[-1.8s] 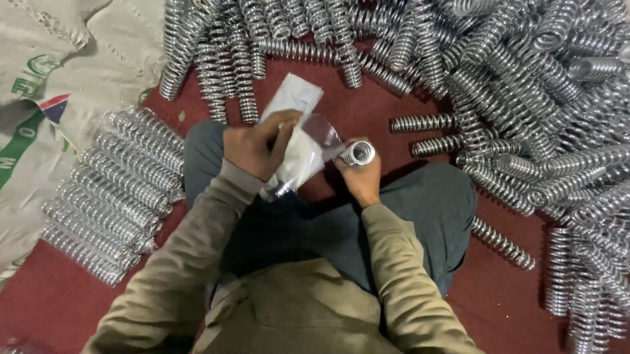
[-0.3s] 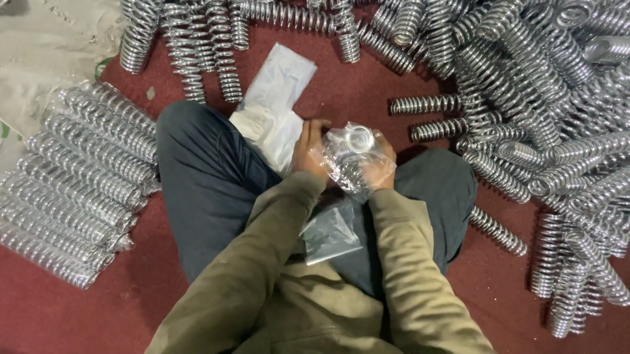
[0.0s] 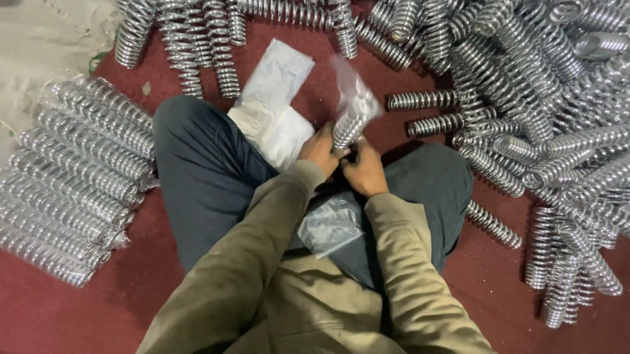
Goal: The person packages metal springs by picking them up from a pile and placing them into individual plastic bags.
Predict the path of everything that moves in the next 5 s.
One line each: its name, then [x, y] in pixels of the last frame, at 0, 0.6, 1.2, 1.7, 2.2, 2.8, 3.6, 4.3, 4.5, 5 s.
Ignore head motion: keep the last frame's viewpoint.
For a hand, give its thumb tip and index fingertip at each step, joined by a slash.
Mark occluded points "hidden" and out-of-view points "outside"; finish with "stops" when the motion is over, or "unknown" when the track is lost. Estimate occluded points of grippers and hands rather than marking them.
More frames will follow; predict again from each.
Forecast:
chrome coil spring: [351, 126] [384, 171] [126, 110] [123, 109] [138, 122] [49, 252] [38, 213] stops
chrome coil spring: [493, 224] [493, 224] [493, 224] [493, 224] [493, 224] [494, 238] [428, 211] [335, 141] [344, 149] [344, 149]
row of bagged springs: [77, 181] [77, 181] [77, 181] [77, 181] [101, 188] [33, 312] [27, 265] stops
clear plastic bag: [354, 106] [377, 173] [110, 116] [110, 110] [130, 119] [45, 249] [46, 208] stops
clear plastic bag: [332, 224] [332, 224] [332, 224] [332, 224] [332, 224] [332, 224] [318, 205] [215, 166] [253, 192] [347, 228]
left hand: [348, 146]/[334, 125] [391, 165]/[386, 165] [183, 131]/[168, 116] [159, 127]/[168, 103] [174, 130]/[167, 122] [66, 262]/[66, 244] [308, 225]/[318, 216] [224, 178]/[187, 192] [242, 245]/[233, 227] [345, 245]/[355, 228]
right hand: [341, 160]/[348, 138] [385, 173]/[393, 162] [393, 192]/[402, 173] [363, 211]/[363, 194] [378, 211]/[378, 196] [498, 221]/[508, 202] [419, 242]/[426, 174] [315, 146]/[330, 122] [336, 161]/[340, 96] [393, 236]/[391, 234]

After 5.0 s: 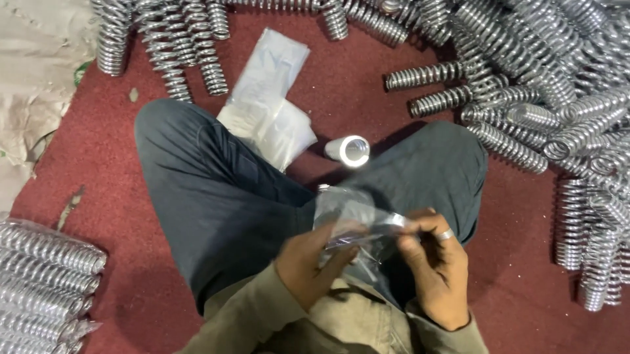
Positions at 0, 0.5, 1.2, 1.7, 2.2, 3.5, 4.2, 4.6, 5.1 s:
chrome coil spring: [348, 150] [348, 150] [355, 144] [367, 136] [356, 146] [68, 225] [83, 221] stops
chrome coil spring: hidden hidden hidden hidden hidden hidden [369, 86] [365, 114] [366, 114]
clear plastic bag: [356, 231] [357, 260] [351, 142] [363, 115] [355, 146] [68, 225] [83, 221] stops
left hand: [355, 250]/[364, 230] [355, 213]/[361, 213] [342, 154]/[338, 137] [356, 143]/[354, 124] [379, 155]/[380, 120] [136, 204]/[110, 195] [289, 72]/[273, 55] [281, 66]/[254, 50] [256, 8]/[267, 1]
right hand: [404, 237]/[403, 234] [377, 210]/[380, 214] [354, 135]/[364, 126] [347, 160]/[361, 133] [347, 159]/[353, 166] [339, 150]/[341, 140] [337, 105]/[354, 88] [334, 125]/[351, 108] [369, 119]/[417, 65]

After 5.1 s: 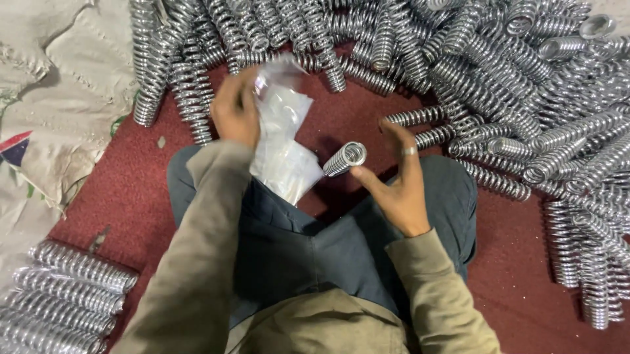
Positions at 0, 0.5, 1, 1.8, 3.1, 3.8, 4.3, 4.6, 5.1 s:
chrome coil spring: [345, 159] [345, 159] [345, 159] [345, 159] [345, 196] [150, 194] [82, 250] stops
chrome coil spring: hidden hidden hidden hidden hidden hidden hidden [409, 145] [351, 187]
clear plastic bag: [279, 88] [323, 227] [355, 293] [346, 194] [345, 196] [141, 186] [83, 254] stops
clear plastic bag: hidden hidden hidden hidden [334, 125] [334, 125] [334, 125] [334, 126] [318, 149]
left hand: [250, 78]/[259, 73] [308, 203]/[310, 196] [348, 243]/[350, 247] [336, 160]/[335, 171] [364, 196]/[362, 193] [194, 219]/[135, 181] [139, 208]/[130, 192] [324, 116]/[309, 91] [287, 195]/[276, 195]
right hand: [350, 167]/[387, 121] [363, 195]/[362, 171] [393, 230]/[387, 236] [359, 158]/[359, 164] [353, 214]/[345, 213] [383, 200]/[370, 175] [463, 130]/[484, 112] [409, 144]/[420, 125] [324, 197]/[372, 109]

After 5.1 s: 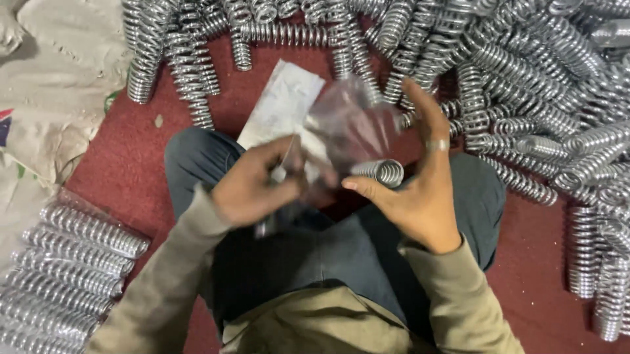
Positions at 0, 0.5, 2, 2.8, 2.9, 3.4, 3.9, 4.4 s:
chrome coil spring: [377, 173] [377, 173] [359, 168] [251, 178] [162, 162] [76, 189] [105, 219] [105, 219]
chrome coil spring: hidden hidden [335, 86] [335, 86] [335, 86] [334, 76] [355, 139] [365, 169]
clear plastic bag: [345, 133] [327, 306] [359, 162] [251, 178] [158, 163] [71, 188] [108, 219] [108, 219]
left hand: [306, 182]/[295, 182] [316, 262]/[329, 275] [369, 210]/[348, 166] [285, 194]/[295, 177] [207, 223]/[215, 166] [157, 175]/[148, 161] [260, 86]/[246, 85] [237, 68]/[215, 58]
right hand: [350, 188]/[414, 89] [392, 232]/[375, 250] [370, 201]/[363, 176] [359, 208]/[360, 181] [353, 185]/[353, 166] [332, 112]/[318, 111] [344, 150]/[358, 124] [347, 160]/[389, 111]

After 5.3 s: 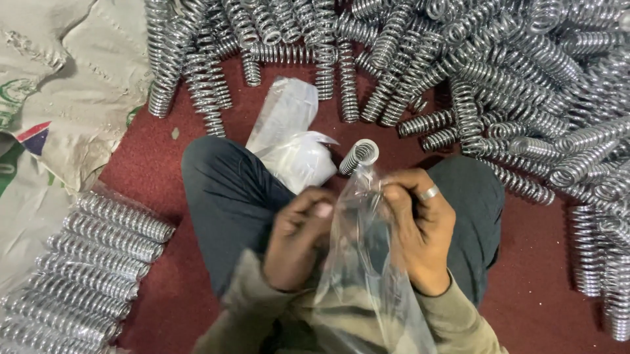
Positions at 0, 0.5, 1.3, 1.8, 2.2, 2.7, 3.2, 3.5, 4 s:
chrome coil spring: [358, 156] [358, 156] [355, 154] [352, 186] [338, 199] [128, 201] [119, 180] stops
chrome coil spring: [407, 87] [407, 87] [407, 87] [407, 87] [407, 87] [407, 87] [414, 91] [392, 130] [351, 150]
clear plastic bag: [364, 261] [351, 227] [356, 147] [357, 188] [343, 203] [132, 202] [129, 186] stops
clear plastic bag: hidden hidden hidden hidden hidden hidden hidden [280, 94] [321, 160]
left hand: [330, 207]/[337, 211] [343, 172]/[348, 186] [355, 179]/[342, 156] [381, 194]/[380, 186] [377, 205]/[367, 182] [185, 221]/[166, 206] [288, 128]/[278, 119] [270, 103]/[260, 102] [344, 141]/[339, 130]
right hand: [393, 185]/[384, 189] [377, 175]/[379, 177] [352, 194]/[362, 165] [360, 212]/[356, 212] [363, 206]/[361, 174] [368, 201]/[378, 183] [402, 93]/[432, 84] [373, 148]/[390, 120] [347, 155]/[371, 112]

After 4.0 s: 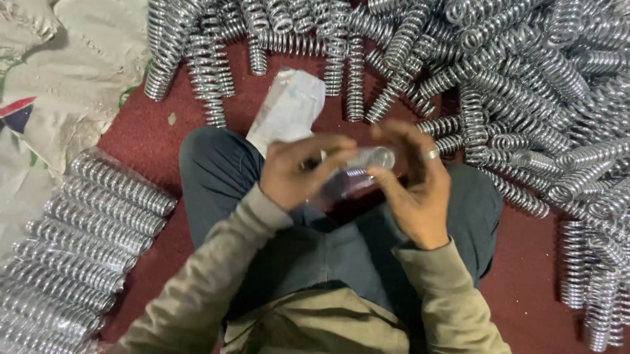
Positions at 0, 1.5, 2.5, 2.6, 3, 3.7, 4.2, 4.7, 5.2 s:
chrome coil spring: [364, 162] [363, 167] [294, 197] [213, 157] [119, 184] [127, 168] stops
chrome coil spring: [393, 88] [393, 88] [393, 88] [393, 88] [385, 106] [434, 206] [390, 185] [398, 175] [370, 163]
chrome coil spring: [355, 79] [355, 79] [355, 79] [355, 79] [355, 79] [334, 192] [366, 189] [394, 99] [394, 99]
clear plastic bag: [345, 177] [365, 157] [291, 197] [212, 158] [119, 184] [127, 168] stops
clear plastic bag: hidden hidden hidden hidden hidden hidden hidden [282, 107] [293, 69]
left hand: [357, 152]/[353, 140] [355, 179]/[346, 157] [324, 195]/[321, 193] [246, 162]/[242, 171] [176, 206]/[153, 188] [335, 199]/[348, 174] [382, 184]/[386, 152] [275, 106]/[253, 91] [263, 62]/[275, 52]
right hand: [360, 166]/[388, 124] [360, 194]/[359, 168] [373, 228]/[378, 199] [367, 230]/[367, 209] [340, 122]/[393, 99] [435, 235]/[453, 195] [406, 209]/[377, 182] [363, 179]/[384, 165] [339, 171]/[372, 134]

